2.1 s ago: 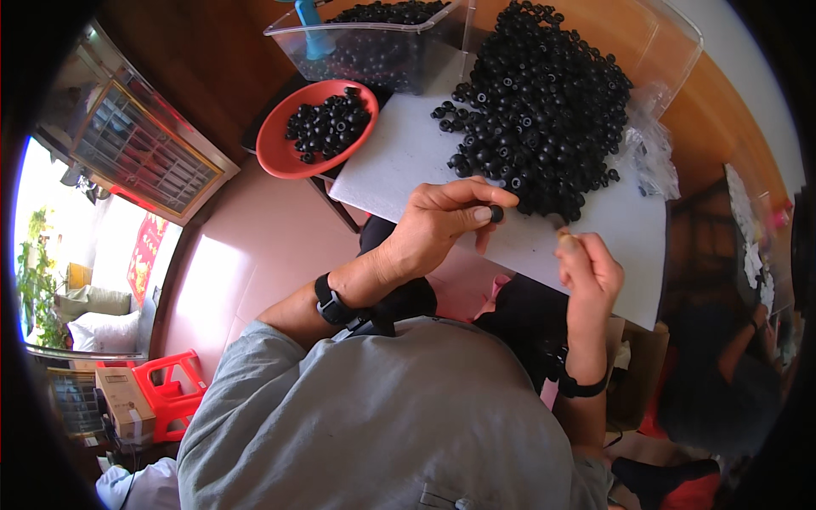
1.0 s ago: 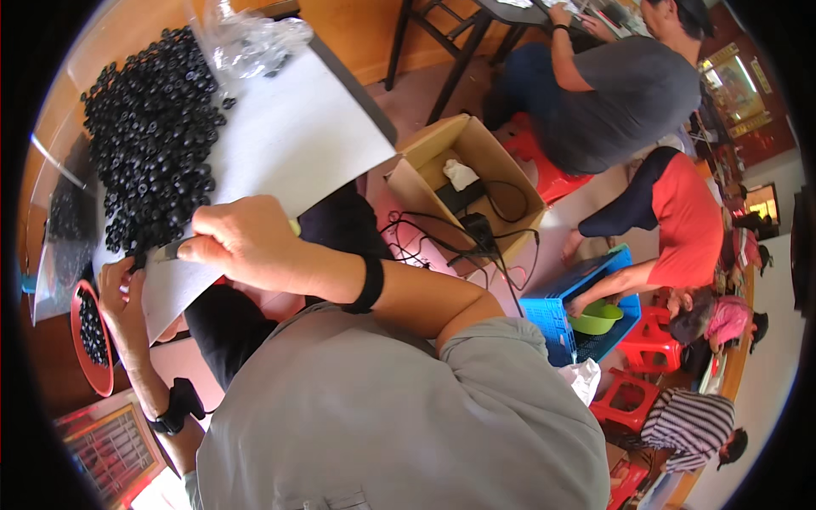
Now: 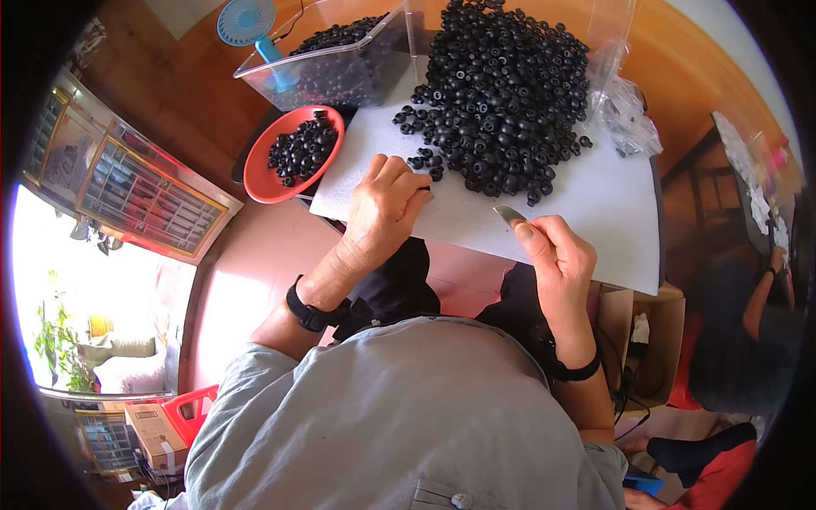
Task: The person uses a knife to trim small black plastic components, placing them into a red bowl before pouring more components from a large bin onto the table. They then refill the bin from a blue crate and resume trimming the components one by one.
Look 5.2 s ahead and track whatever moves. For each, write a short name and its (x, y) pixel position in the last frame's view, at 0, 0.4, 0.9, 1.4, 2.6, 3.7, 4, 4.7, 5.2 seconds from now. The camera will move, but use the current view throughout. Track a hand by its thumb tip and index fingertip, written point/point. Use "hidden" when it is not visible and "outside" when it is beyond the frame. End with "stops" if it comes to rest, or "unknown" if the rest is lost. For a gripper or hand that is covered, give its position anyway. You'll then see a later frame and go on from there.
knife with pale green handle: (523, 229) (523, 228) (527, 221) (517, 220) (509, 227) (523, 234) (525, 233) (541, 223) (518, 237)
small black plastic component: (425, 190) (417, 186) (469, 207) (480, 208) (475, 215) (478, 209) (314, 140) hidden hidden
left hand: (420, 193)/(426, 181) (413, 193)/(417, 178) (464, 205)/(480, 193) (475, 210)/(495, 194) (474, 215)/(491, 204) (470, 217)/(489, 201) (310, 152)/(314, 132) (312, 195)/outside unknown
right hand: (522, 223)/(531, 239) (522, 223)/(530, 237) (527, 218)/(532, 235) (516, 216)/(530, 234) (506, 222)/(531, 240) (523, 230)/(537, 241) (526, 227)/(534, 241) (544, 219)/(551, 231) (520, 237)/(530, 245)

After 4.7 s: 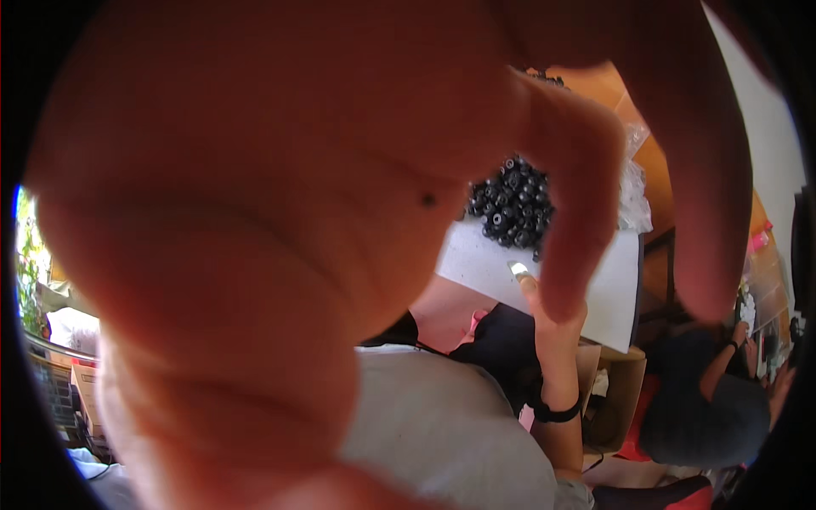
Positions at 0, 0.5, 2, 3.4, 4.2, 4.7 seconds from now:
knife with pale green handle: (525, 279) (503, 290) (501, 290) (521, 265) (498, 271) (495, 270)
small black plastic component: hidden hidden (414, 218) (413, 234) (466, 255) (464, 258)
right hand: (530, 276)/(533, 286) (506, 290)/(512, 298) (503, 290)/(512, 300) (527, 268)/(520, 279) (502, 270)/(506, 282) (498, 270)/(509, 288)

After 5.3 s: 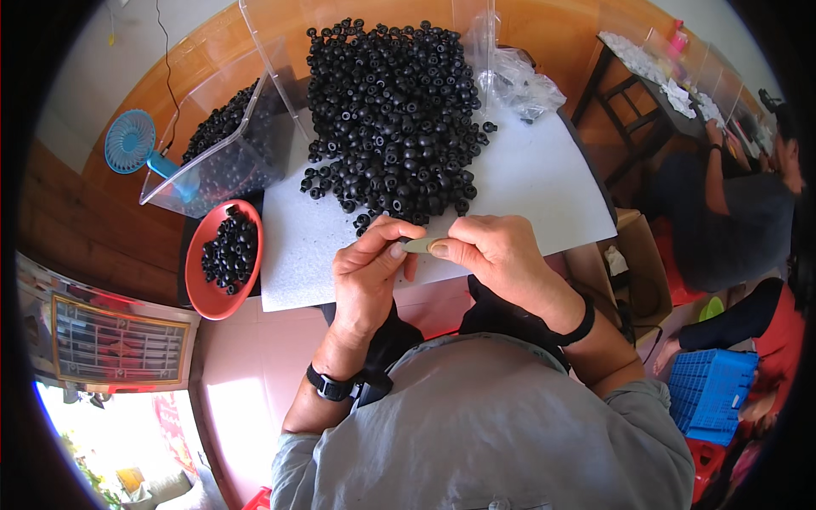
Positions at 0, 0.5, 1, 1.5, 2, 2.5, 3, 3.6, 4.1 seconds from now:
knife with pale green handle: (437, 246) (461, 235) (447, 228) (436, 229) (443, 223) (448, 234) (449, 237) (443, 238) (444, 242)
small black plastic component: (403, 244) (228, 227) hidden hidden hidden hidden hidden hidden hidden
small black plastic component: hidden hidden hidden (319, 243) (320, 224) (340, 236) (390, 242) (411, 245) (412, 247)
left hand: (403, 245)/(419, 227) (234, 251)/(233, 235) (357, 227)/(346, 230) (323, 243)/(320, 229) (321, 228)/(317, 217) (333, 244)/(336, 228) (387, 246)/(396, 226) (410, 250)/(422, 225) (407, 248)/(421, 230)
right hand: (439, 243)/(471, 249) (467, 235)/(484, 241) (445, 233)/(466, 237) (426, 240)/(449, 237) (424, 233)/(443, 227) (447, 241)/(466, 241) (450, 240)/(478, 246) (444, 241)/(478, 247) (444, 246)/(476, 248)

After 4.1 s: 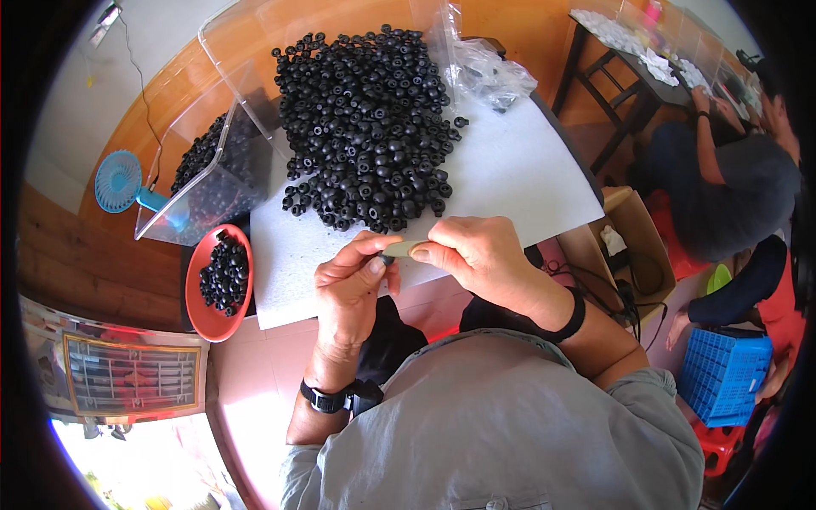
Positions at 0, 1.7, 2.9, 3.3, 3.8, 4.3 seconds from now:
knife with pale green handle: (418, 250) (468, 187) (493, 204) (504, 212) stops
large clear plastic bin: (326, 64) (326, 64) (320, 52) (329, 55) (343, 51) (348, 50)
left hand: (383, 260)/(393, 241) (288, 176)/(274, 171) (286, 125)/(269, 114) (307, 150)/(271, 137) (308, 151)/(271, 147) (309, 145)/(282, 138)
right hand: (417, 254)/(451, 252) (438, 201)/(450, 191) (461, 212)/(469, 199) (470, 169)/(476, 125) (431, 72)/(445, 73) (440, 78)/(447, 60)

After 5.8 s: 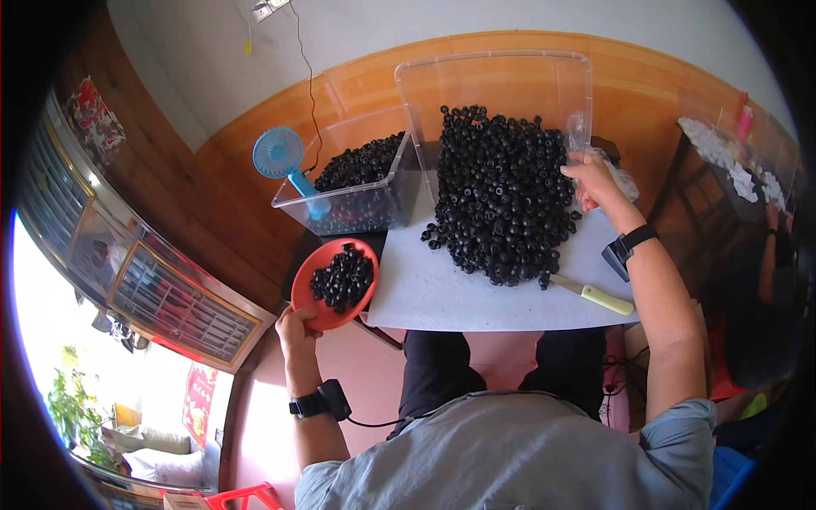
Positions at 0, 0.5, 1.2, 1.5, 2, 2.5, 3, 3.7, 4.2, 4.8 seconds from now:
red plastic bowl: (335, 283) (308, 241) (331, 125) (314, 116) (385, 284) (455, 274) (479, 292) (477, 303) (463, 285) (469, 256)
left hand: (312, 309)/(308, 296) (263, 273)/(267, 258) (310, 125)/(300, 107) (276, 142)/(267, 109) (327, 301)/(326, 265) (511, 248)/(522, 231) (528, 241)/(539, 231) (369, 269)/(387, 255) (385, 260)/(399, 249) (411, 237)/(414, 226)
right hand: (563, 168)/(572, 154) (563, 170)/(570, 156) (564, 172)/(570, 159) (562, 171)/(569, 161) (557, 168)/(565, 179) (558, 179)/(566, 179) (433, 309)/(438, 280) (493, 332)/(502, 326) (509, 315)/(509, 303) (524, 277)/(518, 259)

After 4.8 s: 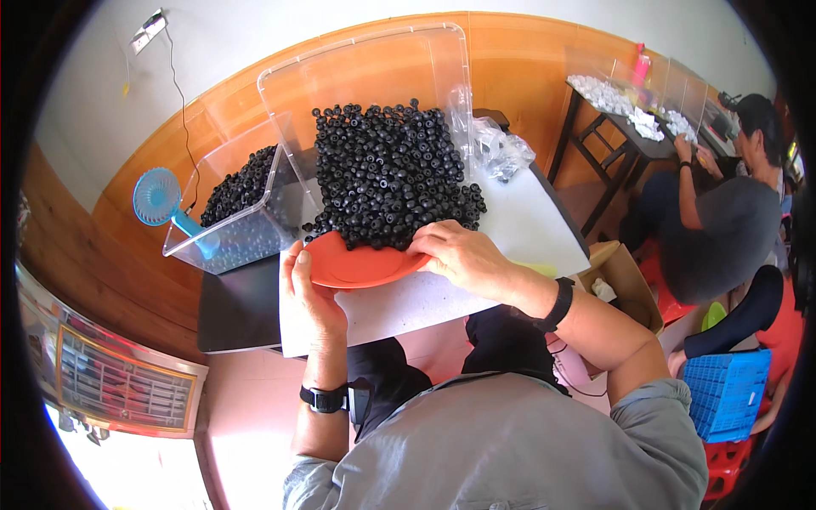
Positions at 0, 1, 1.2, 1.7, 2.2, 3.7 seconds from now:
red plastic bowl: (363, 260) (372, 256) (373, 257) (376, 259) (376, 260) (370, 276)
left hand: (299, 255)/(301, 242) (309, 252)/(315, 243) (307, 250)/(313, 241) (308, 253)/(311, 239) (313, 260)/(311, 242) (320, 287)/(297, 249)
right hand: (426, 266)/(415, 250) (382, 164)/(402, 143) (364, 181)/(380, 168) (341, 242)/(344, 219) (350, 167)/(363, 146) (356, 169)/(353, 153)

